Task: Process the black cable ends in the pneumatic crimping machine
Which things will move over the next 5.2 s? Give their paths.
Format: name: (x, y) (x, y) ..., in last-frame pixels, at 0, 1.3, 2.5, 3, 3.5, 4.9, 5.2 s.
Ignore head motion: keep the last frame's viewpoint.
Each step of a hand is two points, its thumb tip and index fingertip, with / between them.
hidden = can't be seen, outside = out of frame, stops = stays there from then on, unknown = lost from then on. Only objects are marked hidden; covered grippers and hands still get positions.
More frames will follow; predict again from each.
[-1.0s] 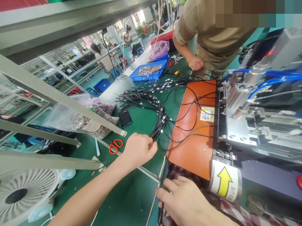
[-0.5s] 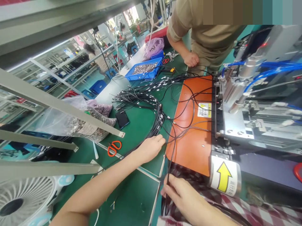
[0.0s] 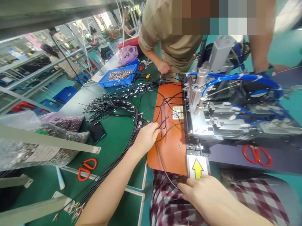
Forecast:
black cable: (158, 148) (152, 149) (154, 150) (156, 146) (156, 147) (154, 148) (152, 150)
left hand: (158, 130)/(158, 132) (207, 160)/(205, 166) (210, 160)/(204, 164) (209, 158)/(201, 161) (209, 159)/(201, 162) (206, 155)/(200, 160) (204, 155)/(199, 160)
right hand: (190, 190)/(187, 194) (219, 153)/(214, 158) (210, 163)/(207, 167) (214, 156)/(210, 161) (208, 156)/(205, 161) (200, 157)/(200, 171) (213, 161)/(212, 162)

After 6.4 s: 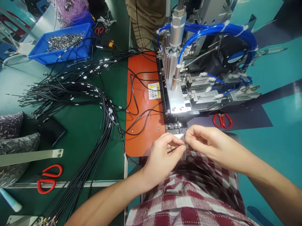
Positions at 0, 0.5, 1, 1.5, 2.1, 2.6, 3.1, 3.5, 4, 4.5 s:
black cable: (124, 146) (125, 145) (124, 145) (124, 145) (123, 144) (124, 148) (122, 144) (119, 138) (119, 135) (119, 133)
left hand: (186, 147)/(184, 147) (181, 137)/(178, 142) (185, 139)/(180, 145) (184, 138)/(179, 144) (184, 138)/(181, 140) (189, 156)/(183, 156) (171, 135)/(173, 136) (172, 131)/(176, 126) (170, 128)/(178, 123) (169, 127)/(177, 124)
right hand: (187, 139)/(191, 147) (184, 142)/(184, 142) (184, 138)/(186, 145) (183, 139)/(183, 141) (184, 137)/(189, 147) (193, 155)/(188, 160) (185, 128)/(190, 135) (183, 122)/(187, 128) (182, 121)/(185, 127) (182, 121)/(184, 126)

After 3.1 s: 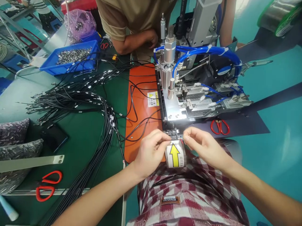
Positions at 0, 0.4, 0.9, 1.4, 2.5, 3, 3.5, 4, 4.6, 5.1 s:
black cable: (122, 151) (119, 145) (119, 141) (120, 140) (120, 140) (120, 140) (119, 142) stops
left hand: (168, 142)/(170, 143) (169, 138)/(174, 133) (168, 135)/(175, 131) stops
right hand: (181, 135)/(186, 142) (180, 129)/(184, 135) (179, 128)/(182, 134) (179, 128)/(181, 133) stops

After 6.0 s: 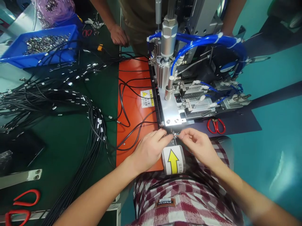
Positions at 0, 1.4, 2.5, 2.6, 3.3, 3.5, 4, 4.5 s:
black cable: (107, 152) (107, 152) (118, 148) (118, 147) (121, 139) stops
black cable: hidden hidden hidden hidden hidden hidden (121, 162) (102, 174)
left hand: (165, 141)/(172, 137) (165, 146)/(175, 137) (148, 156)/(150, 141) (146, 155)/(150, 141) (143, 162)/(149, 148) (89, 194)/(93, 189) (122, 164)/(131, 152) (156, 178)/(147, 180)

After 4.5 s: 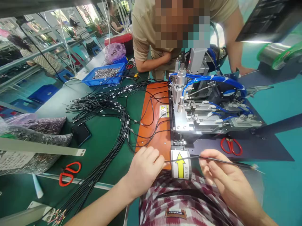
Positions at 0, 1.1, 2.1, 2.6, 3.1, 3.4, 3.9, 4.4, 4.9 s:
black cable: (132, 148) (129, 147) (127, 148) (128, 147) (128, 147) (129, 147) (126, 148) (128, 146) (128, 146)
left hand: (165, 161)/(158, 165) (183, 151)/(184, 154) (183, 151)/(183, 152) (184, 153)/(183, 153) (183, 152)/(183, 154) (186, 152)/(184, 153) (182, 145)/(180, 153) (182, 146)/(181, 153) (186, 148)/(184, 156)
right hand: (209, 160)/(203, 157) (196, 150)/(191, 152) (189, 159)/(184, 155) (191, 150)/(189, 151) (192, 159)/(187, 155) (186, 151)/(188, 157) (183, 154)/(185, 161) (181, 151)/(184, 161) (193, 148)/(190, 149)

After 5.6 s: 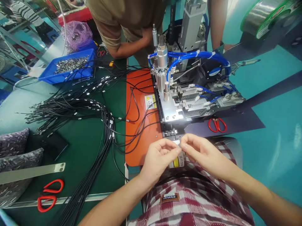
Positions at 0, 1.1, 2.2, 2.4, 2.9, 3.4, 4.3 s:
left hand: (184, 148)/(178, 150) (174, 143)/(173, 149) (175, 144)/(172, 149) (176, 146)/(174, 151) (174, 143)/(171, 148) (175, 144)/(171, 150) (179, 148)/(175, 151)

